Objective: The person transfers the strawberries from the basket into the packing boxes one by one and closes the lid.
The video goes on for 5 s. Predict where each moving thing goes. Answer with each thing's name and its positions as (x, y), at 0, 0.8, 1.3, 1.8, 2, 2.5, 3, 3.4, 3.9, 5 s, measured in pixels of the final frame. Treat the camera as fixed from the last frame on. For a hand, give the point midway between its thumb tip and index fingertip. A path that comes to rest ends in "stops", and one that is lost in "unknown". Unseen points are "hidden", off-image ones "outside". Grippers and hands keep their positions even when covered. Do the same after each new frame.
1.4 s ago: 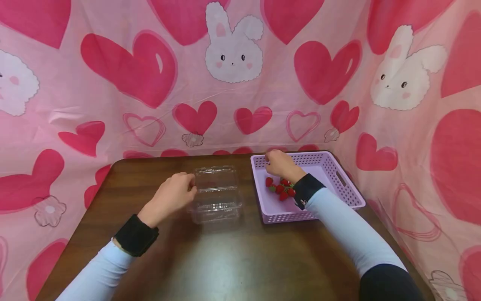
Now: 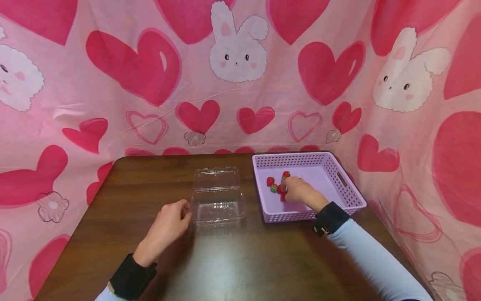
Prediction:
clear plastic clamshell box: (218, 196) (220, 200) (222, 200) (224, 201) (226, 201) stops
red strawberry: (283, 197) (283, 196) (282, 198) (281, 198) (281, 198) (281, 198) (281, 198) (280, 197) (279, 194) (275, 190)
left hand: (189, 215) (191, 217) (195, 218) (198, 219) (199, 220) (200, 220) stops
right hand: (285, 196) (284, 199) (282, 199) (281, 202) (281, 202) (281, 202) (280, 202) (279, 200) (278, 198) (275, 193)

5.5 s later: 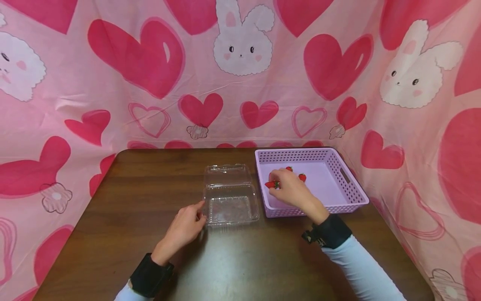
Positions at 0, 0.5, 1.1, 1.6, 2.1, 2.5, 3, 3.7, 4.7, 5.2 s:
red strawberry: (271, 185) (259, 184) (251, 186) (245, 188) (235, 188) (229, 189) (222, 189) (216, 193) (213, 199) (214, 199)
right hand: (271, 187) (257, 188) (248, 190) (242, 191) (231, 193) (226, 193) (220, 193) (214, 197) (212, 203) (213, 203)

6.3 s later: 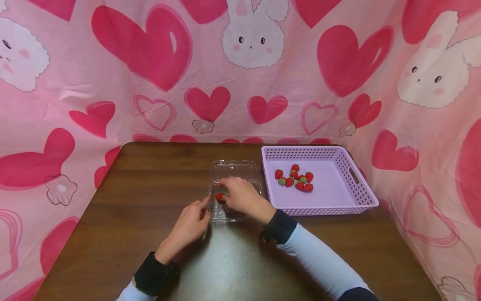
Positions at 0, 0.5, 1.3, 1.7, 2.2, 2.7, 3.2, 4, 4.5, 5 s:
right hand: (219, 194) (227, 191) (239, 186) (245, 185) (254, 183) (265, 179) (272, 178) (286, 181) stops

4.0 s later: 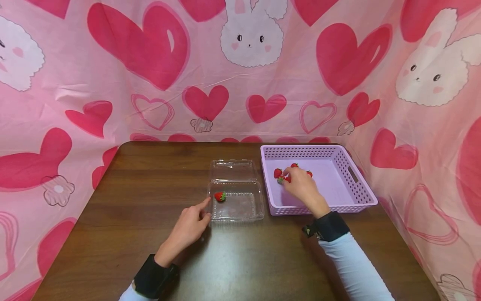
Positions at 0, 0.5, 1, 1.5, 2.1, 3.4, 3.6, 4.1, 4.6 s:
red strawberry: (288, 180) (288, 180) (288, 181) (287, 184) (287, 187) (281, 185) (280, 182) (277, 180) (272, 180)
right hand: (285, 180) (287, 182) (287, 182) (288, 186) (287, 192) (282, 186) (281, 184) (278, 182) (272, 181)

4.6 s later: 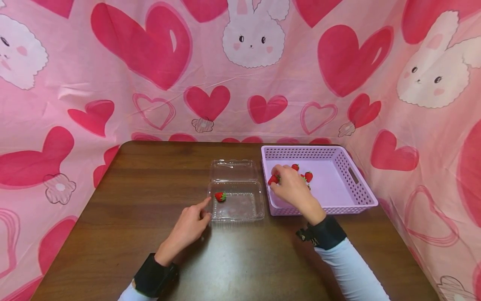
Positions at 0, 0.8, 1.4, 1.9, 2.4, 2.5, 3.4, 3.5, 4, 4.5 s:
red strawberry: (273, 180) (262, 184) (253, 188) (246, 191) (240, 192) (238, 192) (232, 198) stops
right hand: (273, 181) (260, 186) (250, 190) (245, 193) (238, 194) (237, 193) (232, 199) stops

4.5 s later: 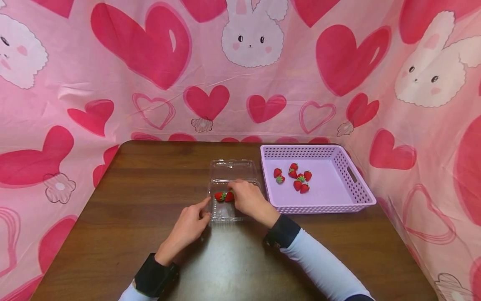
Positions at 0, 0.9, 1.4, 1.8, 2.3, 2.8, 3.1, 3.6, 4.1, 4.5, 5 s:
right hand: (230, 196) (240, 187) (252, 179) (263, 176) (270, 173) (275, 175) (277, 178) (279, 181) (281, 183) (281, 186) (282, 186)

